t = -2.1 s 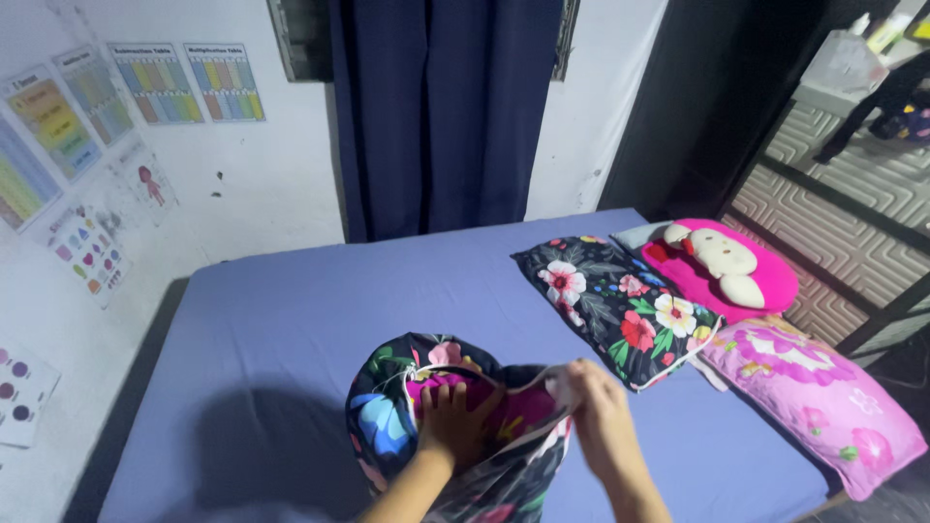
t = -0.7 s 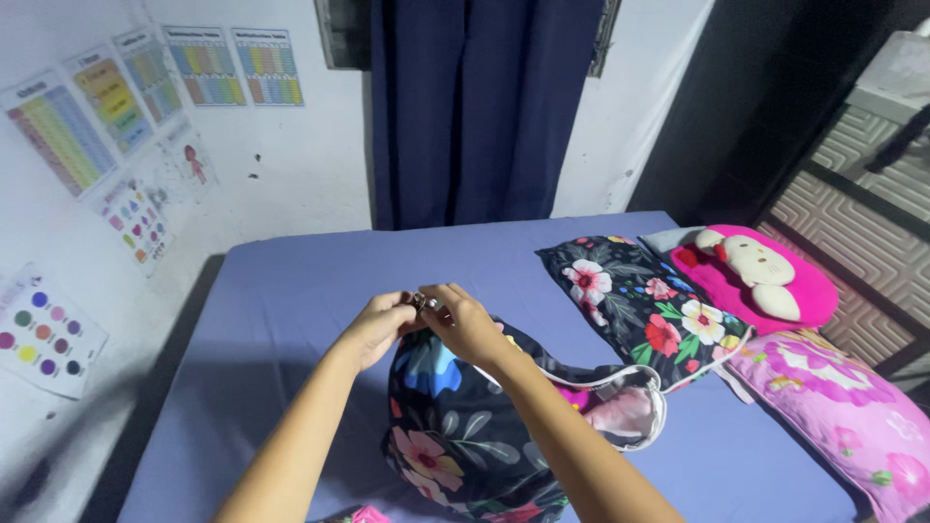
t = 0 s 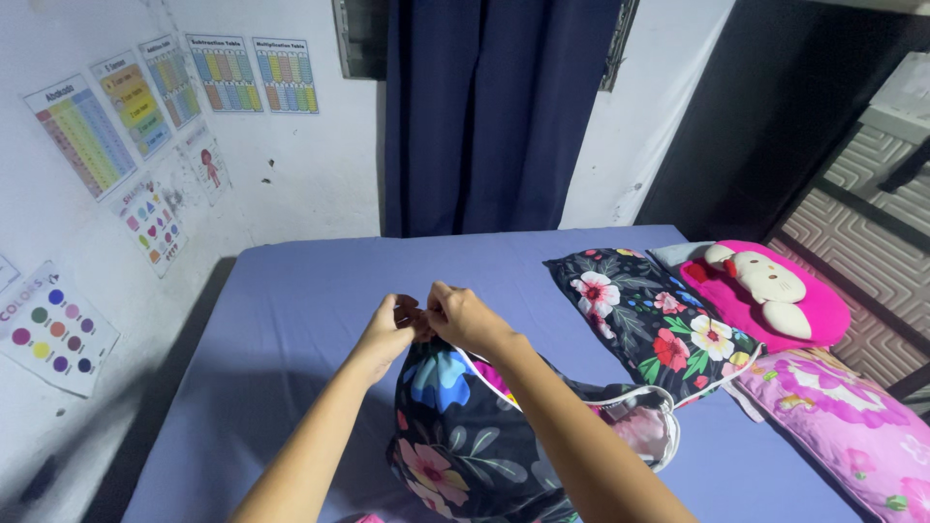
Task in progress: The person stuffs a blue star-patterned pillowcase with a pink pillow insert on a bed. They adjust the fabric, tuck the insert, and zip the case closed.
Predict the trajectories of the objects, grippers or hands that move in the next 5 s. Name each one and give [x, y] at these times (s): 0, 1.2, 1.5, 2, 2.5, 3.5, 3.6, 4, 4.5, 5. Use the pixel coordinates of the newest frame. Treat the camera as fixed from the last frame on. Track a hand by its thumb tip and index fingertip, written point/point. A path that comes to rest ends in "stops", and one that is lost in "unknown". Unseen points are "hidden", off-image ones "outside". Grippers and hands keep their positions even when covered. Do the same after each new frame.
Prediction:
black floral pillowcase with pink pillow inside: [487, 436] [483, 443] [485, 445] [487, 445] [487, 444] [489, 437] [488, 436] [491, 433] [489, 426] [472, 457]
left hand: [424, 320]/[418, 305] [427, 312]/[434, 309] [427, 310]/[434, 306] [437, 316]/[446, 311] [439, 323]/[439, 311] [381, 299]/[382, 300] [382, 298]/[383, 299] [378, 292]/[376, 293] [392, 286]/[391, 288] [385, 320]/[373, 311]
right hand: [431, 315]/[435, 307] [441, 301]/[440, 303] [440, 308]/[440, 305] [454, 309]/[454, 315] [460, 312]/[464, 299] [517, 353]/[531, 340] [530, 357]/[544, 344] [615, 367]/[628, 354] [684, 404]/[693, 382] [503, 491]/[517, 382]

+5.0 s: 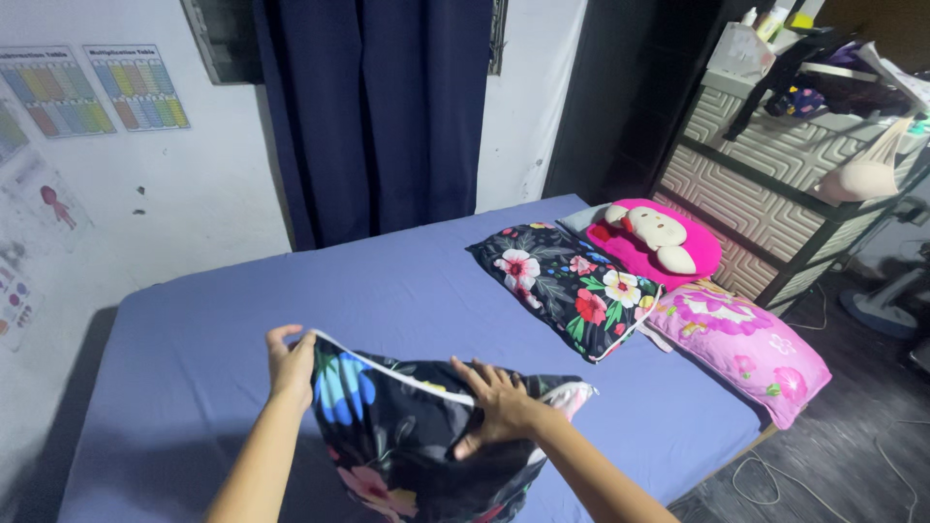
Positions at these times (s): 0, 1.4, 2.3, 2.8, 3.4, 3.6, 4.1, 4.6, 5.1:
black floral pillowcase with pink pillow inside: [429, 443] [593, 221] [617, 248] [611, 242] [611, 255] stops
left hand: [312, 335]/[298, 329] [490, 281]/[509, 278] [530, 233]/[519, 241] [561, 260]/[550, 276] [477, 265]/[455, 273] [433, 290]/[408, 297] [332, 405]/[291, 381] outside outside
right hand: [464, 465]/[458, 361] [696, 232]/[689, 241] [679, 297]/[674, 302] [635, 286]/[643, 300] [563, 268]/[568, 265] [526, 284]/[531, 281] [420, 381]/[426, 354] outside/[347, 501] outside

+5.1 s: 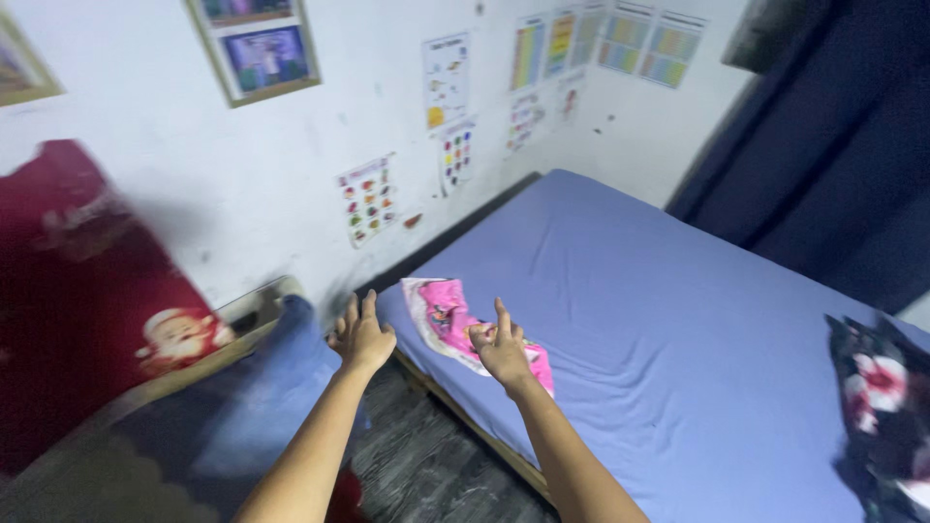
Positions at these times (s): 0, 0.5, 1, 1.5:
light blue patterned blanket: [262, 414] [262, 414] [269, 430] [256, 434]
left hand: [388, 329]/[371, 292] [285, 363]/[269, 330] [237, 405]/[214, 380] [240, 355]/[244, 355]
right hand: [473, 331]/[501, 299] [405, 350]/[435, 319] [365, 384]/[401, 358] [388, 396]/[423, 375]

